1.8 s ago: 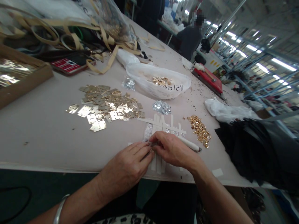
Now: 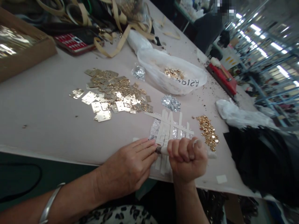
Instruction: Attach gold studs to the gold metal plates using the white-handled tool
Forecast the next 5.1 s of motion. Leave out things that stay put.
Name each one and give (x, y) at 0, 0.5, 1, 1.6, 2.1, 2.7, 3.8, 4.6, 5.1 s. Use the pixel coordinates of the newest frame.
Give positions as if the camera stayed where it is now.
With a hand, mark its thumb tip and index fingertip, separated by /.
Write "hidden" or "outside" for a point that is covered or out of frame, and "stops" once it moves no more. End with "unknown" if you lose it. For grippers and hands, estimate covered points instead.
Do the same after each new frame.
white-handled tool: (185, 152) (183, 151) (182, 154) (209, 171) (201, 170) (178, 154) (181, 161) (211, 87) (210, 134)
gold metal plate: (158, 149) (159, 148) (157, 148) (158, 152) (160, 155) (158, 154) (155, 156) (189, 81) hidden
left hand: (152, 163)/(160, 157) (153, 163)/(159, 156) (151, 164)/(155, 161) (158, 151)/(161, 154) (156, 170)/(156, 167) (151, 170)/(158, 162) (147, 169)/(145, 175) (92, 125)/(108, 123) unknown
right hand: (197, 140)/(193, 159) (196, 139)/(193, 158) (184, 141)/(185, 166) (213, 153)/(212, 176) (218, 156)/(212, 174) (197, 142)/(195, 154) (180, 142)/(184, 163) (195, 89)/(196, 85) (205, 132)/(201, 131)

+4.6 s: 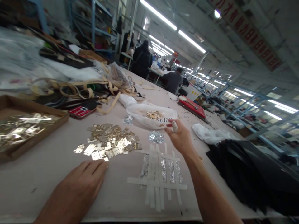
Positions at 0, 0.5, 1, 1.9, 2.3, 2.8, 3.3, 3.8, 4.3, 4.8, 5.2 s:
white-handled tool: (175, 127) (193, 157) (178, 144) (173, 177) (167, 186) (170, 188) (171, 193) (177, 184) (168, 144) (162, 143) (174, 153)
gold metal plate: hidden hidden (137, 171) (145, 175) (147, 181) (150, 184) (153, 189) (159, 181) (155, 183) stops
gold stud: hidden hidden hidden (156, 175) (149, 177) (152, 182) (154, 189) (160, 181) hidden hidden hidden
right hand: (167, 130)/(167, 126) (189, 157)/(186, 157) (177, 145)/(177, 146) (158, 174)/(159, 174) (152, 183)/(150, 185) (154, 186)/(154, 189) (157, 190)/(156, 193) (165, 183)/(163, 184) (166, 145)/(165, 148) (164, 145)/(163, 145) (168, 155)/(169, 160)

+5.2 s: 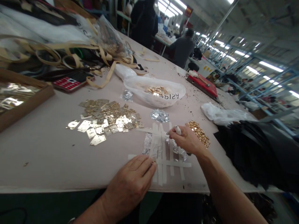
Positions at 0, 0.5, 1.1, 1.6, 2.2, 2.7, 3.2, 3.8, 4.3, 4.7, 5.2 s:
white-handled tool: (178, 131) (165, 160) (161, 157) (166, 154) (163, 157) (163, 156) (162, 154) (176, 161) (171, 158) (168, 157) (174, 157)
small silver washer: (167, 135) (156, 160) (155, 160) (155, 159) hidden hidden hidden hidden hidden hidden hidden
right hand: (172, 133)/(172, 139) (160, 163)/(162, 167) (159, 161)/(162, 164) (159, 160)/(162, 166) (159, 160)/(162, 164) (158, 160)/(158, 164) (156, 159)/(159, 164) (195, 137)/(190, 142) (188, 136)/(185, 142) (186, 136)/(182, 141) (191, 138)/(185, 146)

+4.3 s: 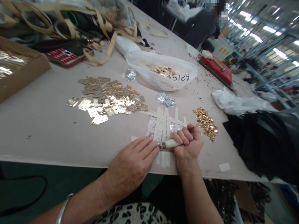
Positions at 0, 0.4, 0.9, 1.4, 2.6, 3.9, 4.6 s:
white-handled tool: (175, 143) (169, 137) (177, 141) (165, 136) (227, 188) (165, 146) (167, 150)
left hand: (153, 158)/(160, 150) (153, 158)/(160, 151) (153, 157)/(159, 152) (154, 157)/(159, 151) (162, 157)/(158, 157) (155, 159)/(162, 150) (148, 158)/(149, 161)
right hand: (196, 122)/(192, 128) (194, 121)/(189, 126) (201, 123)/(193, 131) (174, 134)/(168, 142) (217, 148)/(208, 162) (162, 141)/(163, 148) (161, 143)/(160, 138)

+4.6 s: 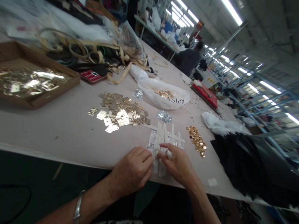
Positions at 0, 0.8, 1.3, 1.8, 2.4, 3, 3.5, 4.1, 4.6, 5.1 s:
white-handled tool: (169, 155) (184, 138) (190, 150) (196, 156) stops
gold metal plate: hidden hidden hidden (113, 126) (137, 138) (153, 150) (153, 153) stops
gold stud: hidden hidden hidden hidden (178, 139) (155, 151) (153, 155) stops
right hand: (161, 153)/(160, 149) (178, 136)/(179, 133) (190, 146)/(188, 143) (192, 136)/(189, 136) (180, 139)/(179, 140) (157, 154)/(155, 154) (157, 156)/(154, 155) (157, 157)/(154, 155) (159, 158)/(155, 156) (156, 159)/(152, 158)

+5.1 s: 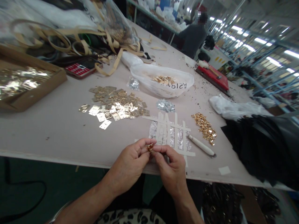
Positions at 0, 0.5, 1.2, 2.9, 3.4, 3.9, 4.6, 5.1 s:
gold metal plate: (150, 147) (154, 147) (158, 149) (155, 145) (155, 145) (155, 145) (156, 149) (156, 150)
gold stud: (151, 149) (155, 149) (158, 151) hidden hidden hidden hidden hidden
small silver washer: hidden hidden hidden hidden (170, 110) (170, 110) (160, 139) (156, 148)
left hand: (155, 151)/(157, 145) (158, 152)/(164, 145) (160, 153)/(166, 144) (152, 156)/(158, 153) unknown
right hand: (155, 152)/(151, 151) (157, 151)/(155, 152) (161, 153)/(158, 157) (173, 111)/(168, 109) (174, 113)/(170, 108) (174, 114)/(170, 111) (163, 145)/(161, 139) (162, 149)/(151, 145)

